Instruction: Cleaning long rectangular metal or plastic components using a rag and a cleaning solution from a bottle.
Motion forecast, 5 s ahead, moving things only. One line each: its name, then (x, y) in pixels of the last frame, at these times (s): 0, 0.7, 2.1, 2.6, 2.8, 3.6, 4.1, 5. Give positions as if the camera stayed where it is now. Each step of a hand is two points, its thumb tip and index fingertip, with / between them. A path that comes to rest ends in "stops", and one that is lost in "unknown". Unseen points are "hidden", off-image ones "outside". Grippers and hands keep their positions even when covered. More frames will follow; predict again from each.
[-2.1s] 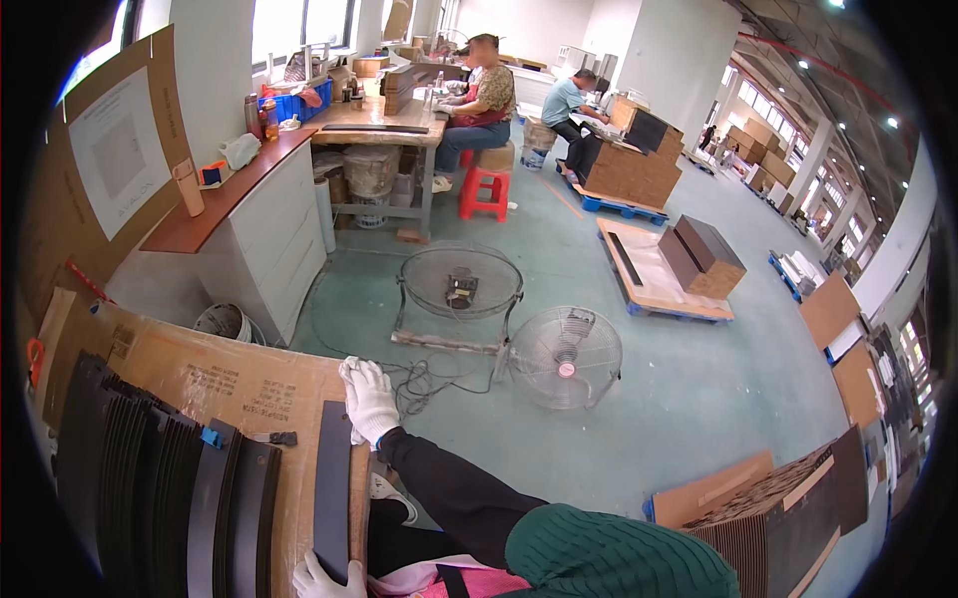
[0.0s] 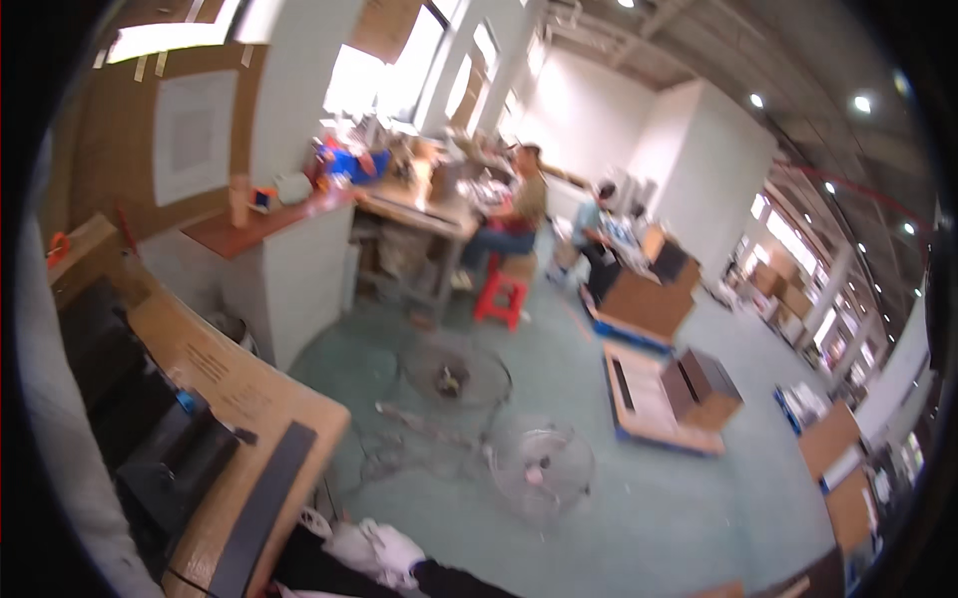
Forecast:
long dark gray strip: (263, 505) (263, 505) (271, 509) (276, 501) (279, 498) (287, 485) (284, 489) (296, 478)
white rag: (352, 544) hidden (337, 495) (322, 480) (328, 490) (326, 515) (321, 514) (329, 522)
left hand: outside/(250, 439) outside outside unknown
right hand: (363, 534)/(362, 527) (389, 590)/(388, 591) (264, 492)/(257, 461) (304, 441)/(302, 413) (297, 455)/(291, 425) (260, 527)/(243, 493) (262, 529)/(243, 495) (254, 548)/(239, 520)

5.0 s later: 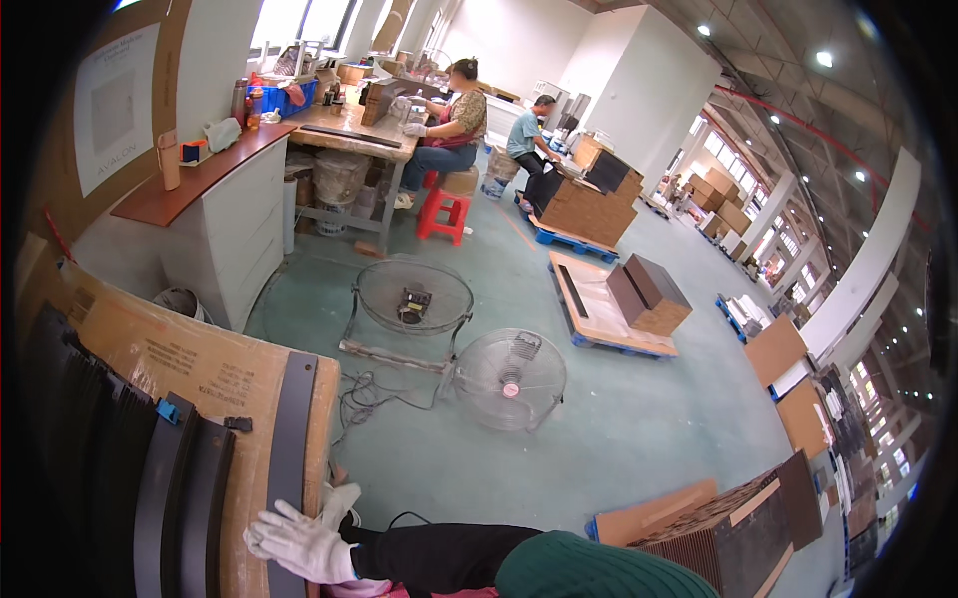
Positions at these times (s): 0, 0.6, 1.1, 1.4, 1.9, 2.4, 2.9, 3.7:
long dark gray strip: (287, 463) (278, 474) (273, 471) (275, 464) (279, 470) (269, 458) (283, 483) (270, 480)
white rag: (338, 501) (322, 543) (327, 540) (327, 521) (326, 431) (331, 460) (339, 536) (301, 458)
right hand: (281, 559)/(255, 536) outside outside (291, 589)/(261, 572) (292, 395)/(280, 362) (258, 508)/(237, 485) outside (264, 417)/(255, 391)

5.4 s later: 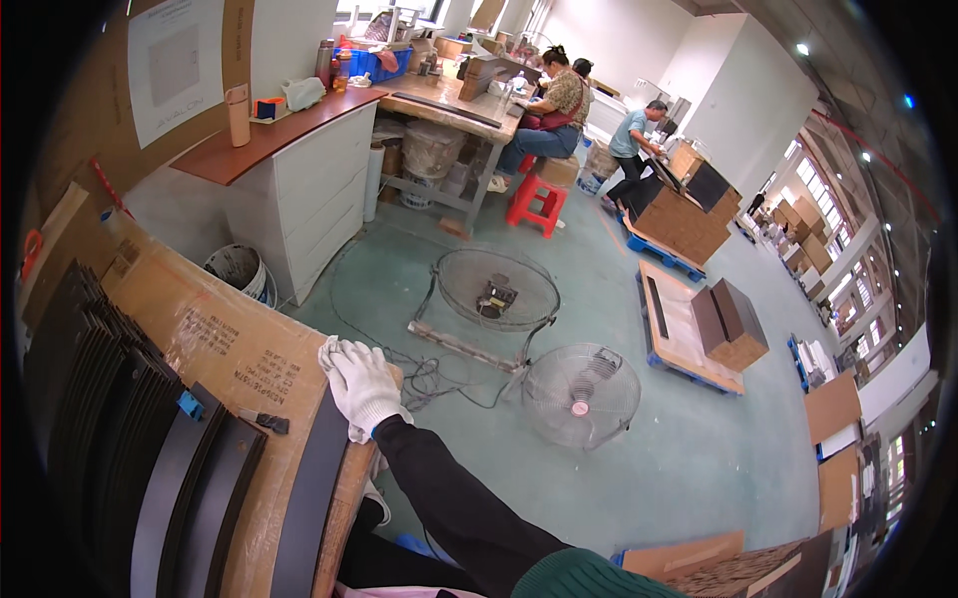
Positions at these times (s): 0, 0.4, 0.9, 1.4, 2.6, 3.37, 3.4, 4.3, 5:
long dark gray strip: (311, 486) (314, 486) (316, 486) (315, 488) (305, 423) (333, 479) (327, 492) (312, 528) (307, 509)
white rag: (356, 426) (358, 429) (359, 429) (357, 427) (386, 467) (428, 577) (435, 581) (360, 485) (386, 486)
left hand: outside outside outside outside outside/(282, 563) outside/(264, 591) outside outside outside
right hand: (331, 369)/(335, 354) (334, 370)/(336, 356) (333, 368)/(336, 355) (332, 369)/(336, 357) (337, 401)/(347, 370) (415, 517)/(401, 532) (439, 520)/(423, 531) (308, 370)/(305, 311) (436, 565)/(436, 564)

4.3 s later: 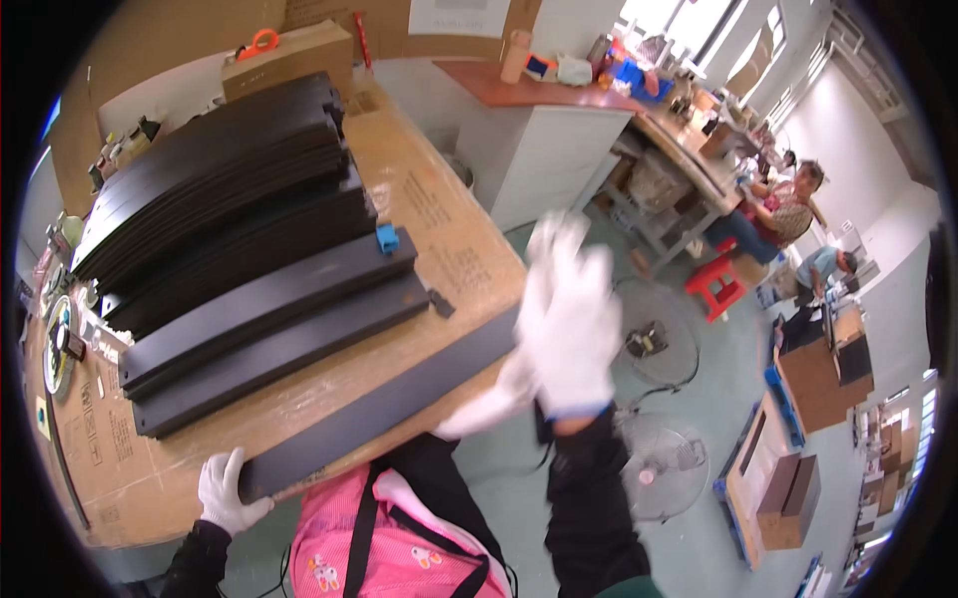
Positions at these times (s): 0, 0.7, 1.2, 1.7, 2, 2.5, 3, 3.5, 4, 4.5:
long dark gray strip: (392, 404) (403, 386) (410, 396) (381, 422) (392, 409) (410, 406) (403, 408) (405, 399) stops
white rag: (501, 392) (493, 414) (480, 455) (471, 436) (467, 433) (503, 418) (525, 376) (492, 401) (389, 467) (359, 477)
left hand: (265, 506)/(238, 452) (261, 495)/(243, 455) (274, 492)/(249, 454) (274, 503)/(248, 459) (274, 503)/(248, 459) (276, 504)/(250, 461) (257, 508)/(235, 461) (266, 496)/(247, 452) (273, 493)/(247, 454) (265, 465)/(213, 421)
right hand: (538, 275)/(564, 231) (471, 504)/(470, 504) (485, 422)/(483, 398) (404, 434)/(411, 403) (470, 365)/(468, 355) (514, 322)/(520, 311) (533, 292)/(542, 291) (498, 350)/(519, 329) (296, 457)/(294, 440) (255, 487)/(248, 467)

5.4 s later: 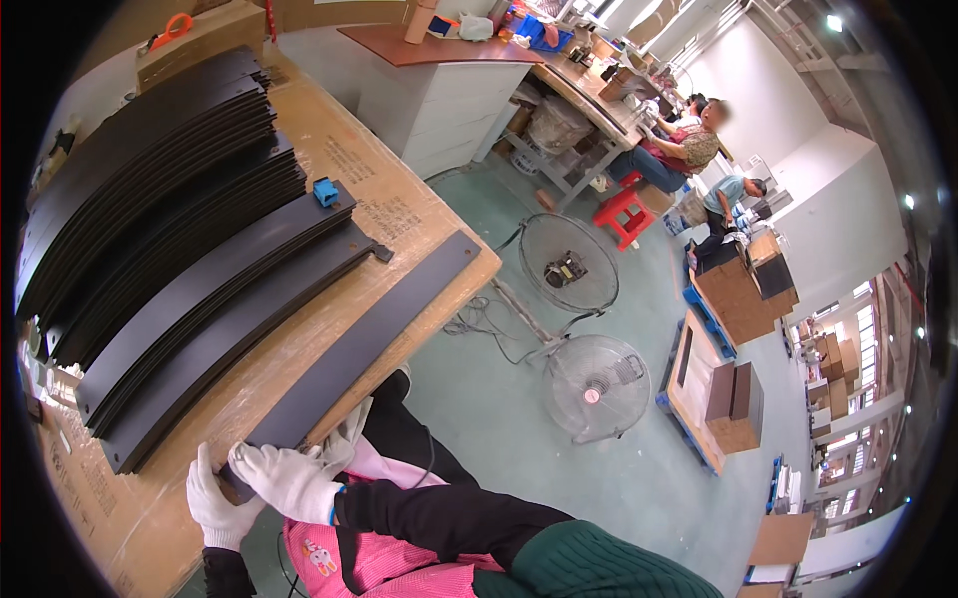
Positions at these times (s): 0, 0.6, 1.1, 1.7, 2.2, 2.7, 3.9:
long dark gray strip: (349, 356) (353, 349) (341, 365) (348, 364) (334, 374) (327, 375) (345, 366)
white rag: (341, 441) (346, 438) (367, 408) (346, 444) (355, 451) (291, 428) (459, 317)
left hand: (261, 488)/(202, 443) (252, 490)/(220, 460) (254, 497)/(221, 460) (264, 478)/(226, 438) (268, 481)/(212, 431) (270, 486)/(214, 430) (260, 498)/(224, 453)
right hand: (260, 485)/(234, 448) (276, 496)/(251, 477) (367, 342)/(364, 328) (262, 475)/(250, 460) (276, 460)/(265, 440) (308, 448)/(281, 431) (456, 248)/(461, 242)

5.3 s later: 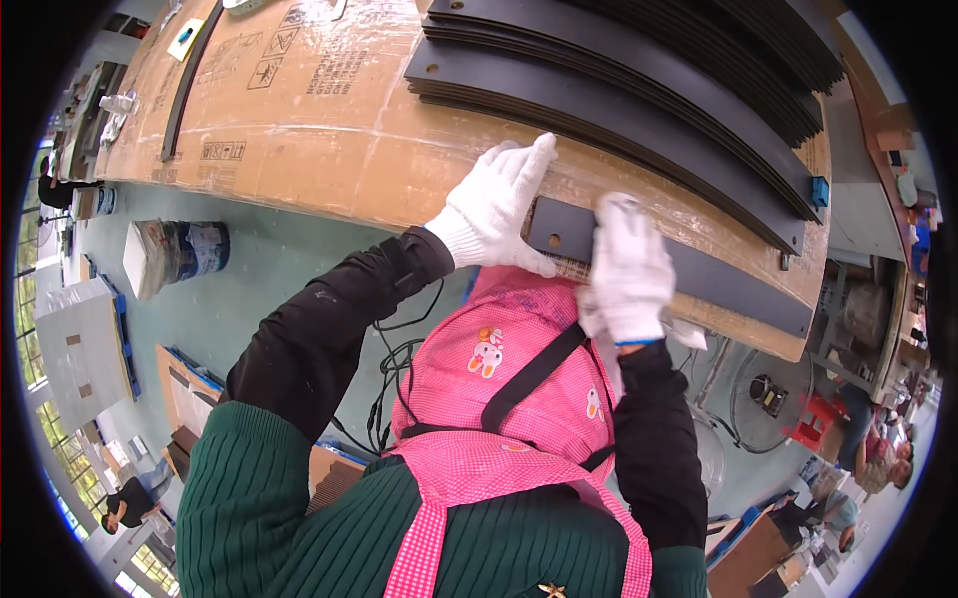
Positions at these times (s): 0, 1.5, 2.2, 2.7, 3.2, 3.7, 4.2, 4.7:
long dark gray strip: (696, 274) (709, 287) (697, 293) (684, 335) (662, 351) (669, 355) (666, 351) (654, 330)
white rag: (599, 311) (738, 350) (735, 345) (737, 375) (747, 334) (734, 358) (720, 360) (699, 368)
left hand: (546, 257)/(548, 126) (542, 282)/(572, 200) (522, 284)/(549, 230) (536, 332)/(523, 414) (506, 344)/(507, 403) (509, 350)/(514, 388) (508, 350)/(511, 388) (495, 340)/(496, 384)
right hand: (603, 232)/(611, 206) (795, 320)/(800, 317) (769, 312)/(778, 302) (763, 369)/(784, 357) (785, 303)/(787, 303) (785, 323)/(785, 321) (770, 328)/(778, 322) (753, 324)/(761, 321)

